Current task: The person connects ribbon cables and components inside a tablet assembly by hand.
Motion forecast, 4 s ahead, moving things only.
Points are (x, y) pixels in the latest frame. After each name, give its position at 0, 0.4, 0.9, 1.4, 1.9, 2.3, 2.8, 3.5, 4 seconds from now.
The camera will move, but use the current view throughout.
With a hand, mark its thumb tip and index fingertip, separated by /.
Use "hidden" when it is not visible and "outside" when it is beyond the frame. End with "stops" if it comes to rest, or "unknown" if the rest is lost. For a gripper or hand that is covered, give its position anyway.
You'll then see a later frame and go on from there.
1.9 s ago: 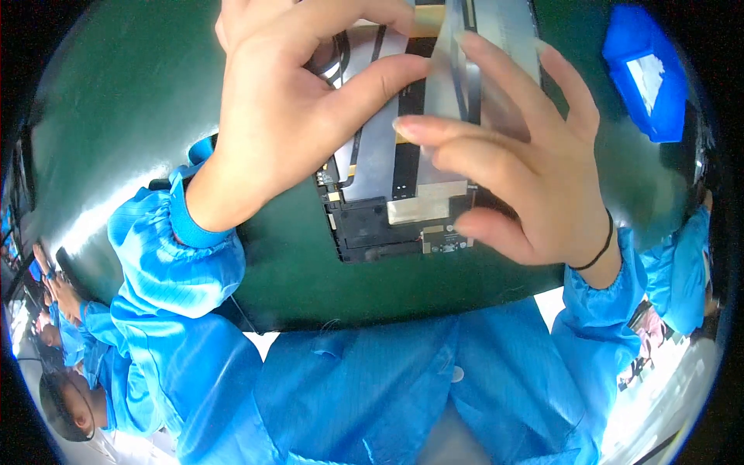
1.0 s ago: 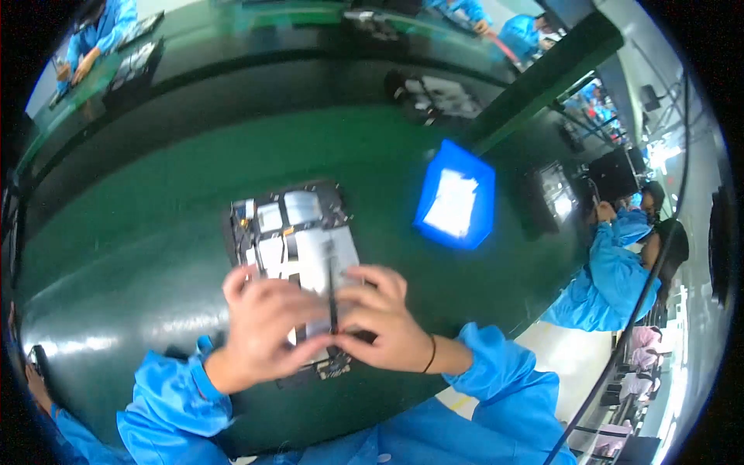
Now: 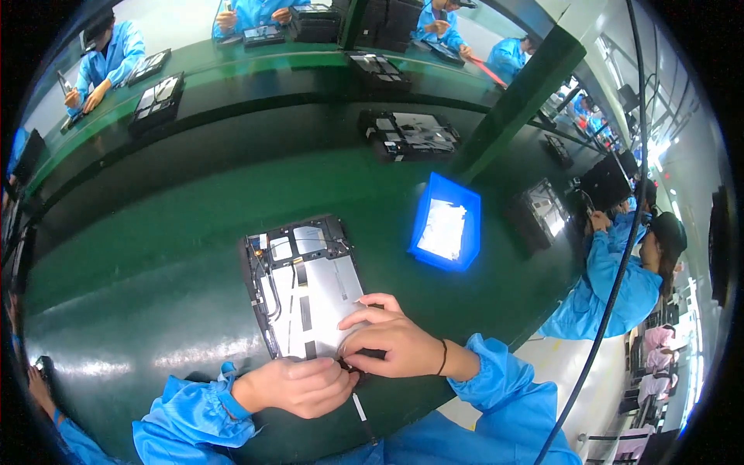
open tablet assembly: (307, 300) (307, 304) (321, 308) (332, 324) (310, 333) (303, 335) (312, 332) (308, 335) (313, 330)
left hand: (334, 382)/(347, 374) (335, 384)/(343, 375) (341, 325)/(336, 319) (348, 310)/(342, 307) (323, 320)/(316, 317) (315, 325)/(309, 322) (324, 324)/(313, 320) (320, 331)/(308, 327) (326, 330)/(316, 326)
right hand: (350, 367)/(352, 357) (352, 368)/(349, 362) (465, 216)/(470, 209) (381, 353)/(372, 347) (365, 362)/(348, 357) (358, 366)/(341, 359) (361, 363)/(347, 357) (357, 367)/(343, 362) unknown

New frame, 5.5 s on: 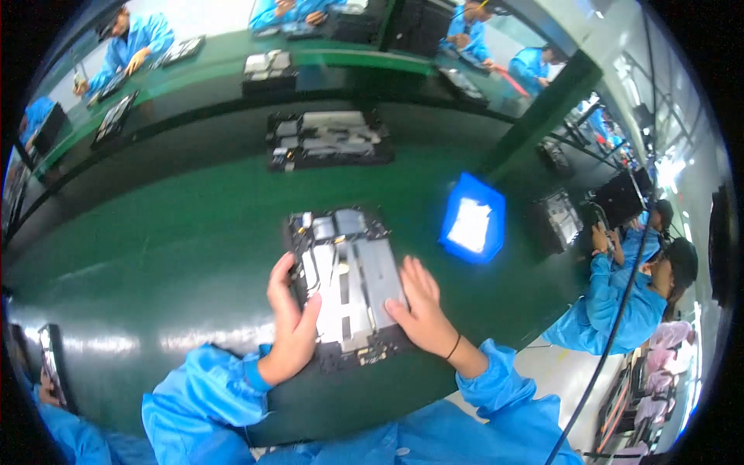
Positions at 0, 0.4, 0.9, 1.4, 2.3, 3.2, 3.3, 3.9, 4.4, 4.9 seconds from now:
open tablet assembly: (346, 285) (352, 246) (414, 126) (415, 146) stops
open tablet assembly: (329, 138) (329, 138) (329, 138) (320, 138) (360, 131) (392, 305) stops
left hand: (318, 299)/(291, 258) (311, 287)/(291, 249) (325, 292)/(310, 258) (352, 299)/(339, 265) (357, 294)/(317, 252) (377, 361)/(347, 313) (384, 336)/(370, 300) (373, 326)/(367, 308) (390, 350)/(397, 349) (390, 375)/(405, 370)
right hand: (390, 302)/(402, 265) (407, 247)/(407, 212) (441, 121)/(442, 108) (322, 124)/(323, 116) (339, 123)/(333, 109) (414, 318)/(411, 281) (414, 312)/(404, 284) (395, 344)/(400, 326) (406, 344)/(404, 333) (408, 362)/(403, 349)

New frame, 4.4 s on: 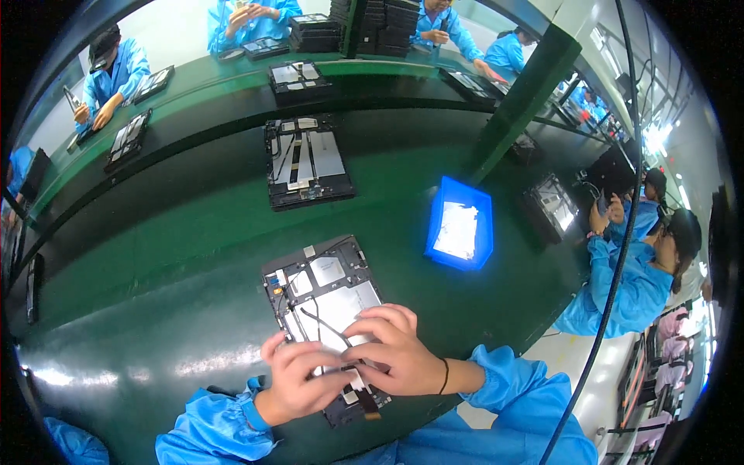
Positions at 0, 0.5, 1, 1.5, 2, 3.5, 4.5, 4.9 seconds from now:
open tablet assembly: (328, 325) (330, 326) (334, 323) (334, 328) (352, 321) (368, 319) (364, 318) (361, 318)
left hand: (340, 376)/(345, 375) (338, 402)/(354, 397) (347, 395)/(357, 392) (347, 418)/(360, 409) (363, 416)/(376, 411) (363, 322)/(361, 303) (390, 369)/(399, 366) (394, 378)/(396, 377)
right hand: (357, 369)/(353, 358) (359, 388)/(351, 375) (372, 337)/(368, 330) (365, 388)/(365, 384) (407, 290)/(411, 289) (406, 344)/(386, 337) (410, 352)/(405, 346) (437, 278)/(437, 277)

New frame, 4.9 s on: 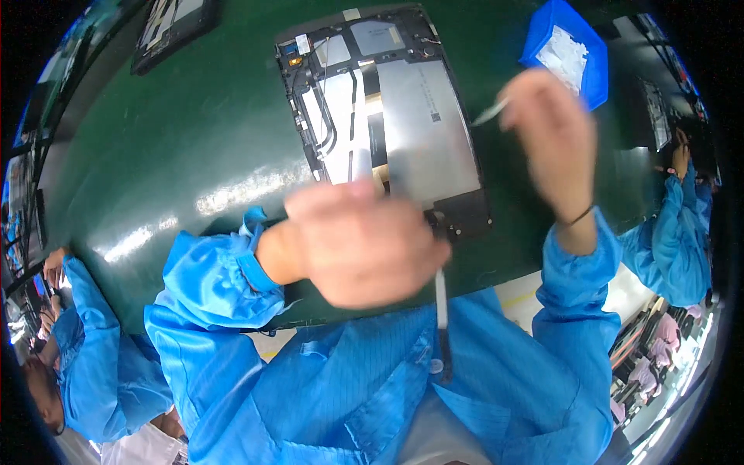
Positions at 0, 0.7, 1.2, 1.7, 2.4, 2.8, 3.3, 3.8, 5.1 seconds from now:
open tablet assembly: (384, 128) (398, 144) (393, 146) (412, 151) (413, 135) (397, 135) (373, 129) (353, 110) outside
left hand: (419, 239)/(421, 241) (420, 148)/(412, 138) (417, 153)/(406, 142) (424, 144)/(417, 133) (428, 135)/(420, 125) (431, 130)/(422, 75) (389, 138)/(365, 65) (343, 153)/(301, 91) (388, 121)/(372, 72)
right hand: (521, 102)/(519, 102) (458, 225)/(454, 210) (452, 224)/(450, 211) (460, 217)/(458, 204) (461, 214)/(460, 200) (455, 234)/(449, 211) (445, 228)/(437, 179) (451, 151)/(466, 84) outside

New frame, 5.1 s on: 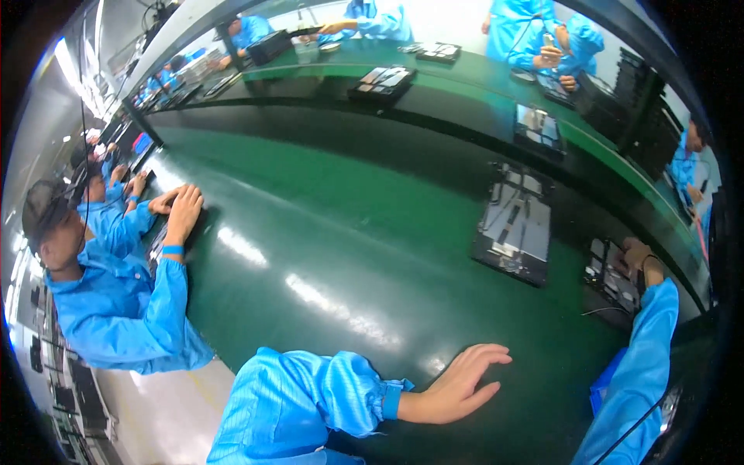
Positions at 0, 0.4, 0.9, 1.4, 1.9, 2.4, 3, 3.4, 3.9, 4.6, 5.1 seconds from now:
open tablet assembly with loose wire: (614, 277) (620, 285) (605, 256) (541, 364) (519, 393) (516, 397) (520, 396) (514, 390) (517, 391) (520, 384) (520, 381)
left hand: (495, 388)/(509, 358) (493, 388)/(510, 361) (507, 371)/(519, 343) (483, 419)/(482, 363) (479, 415)/(496, 370) (477, 429)/(479, 435) (507, 403)/(516, 398) (507, 394)/(512, 387) (509, 383)/(530, 359) (488, 441)/(501, 442) (480, 442)/(499, 443)
right hand: (621, 255)/(624, 252) (642, 274)/(641, 270) (641, 259)/(635, 242) (559, 393)/(581, 357) (540, 421)/(567, 387) (497, 432)/(503, 424) (639, 378)/(644, 374) (513, 445)/(514, 432) (532, 420)/(534, 408) (503, 441)/(509, 431) (508, 436)/(506, 432)

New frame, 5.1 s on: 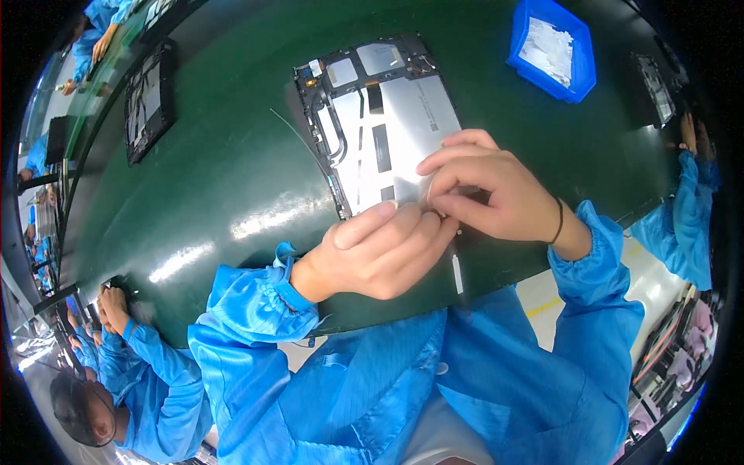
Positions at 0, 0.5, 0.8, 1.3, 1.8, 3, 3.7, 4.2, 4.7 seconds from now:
open tablet assembly with loose wire: (384, 134) (382, 135) (391, 146) (402, 159) (408, 159) (408, 155) (405, 151) (396, 149) (402, 145)
left hand: (415, 234)/(439, 221) (406, 235)/(433, 226) (418, 200)/(427, 198) (423, 169)/(431, 161) (428, 167)/(436, 161) (425, 161)/(421, 158) (417, 161)/(421, 138) (420, 158)/(387, 96) (372, 191)/(323, 153)
right hand: (445, 204)/(437, 201) (444, 204)/(439, 199) (547, 64)/(547, 53) (463, 233)/(455, 216) (465, 230)/(459, 215) (465, 228)/(460, 215) (455, 236)/(453, 218) (445, 239)/(444, 196) (455, 162)/(467, 114)

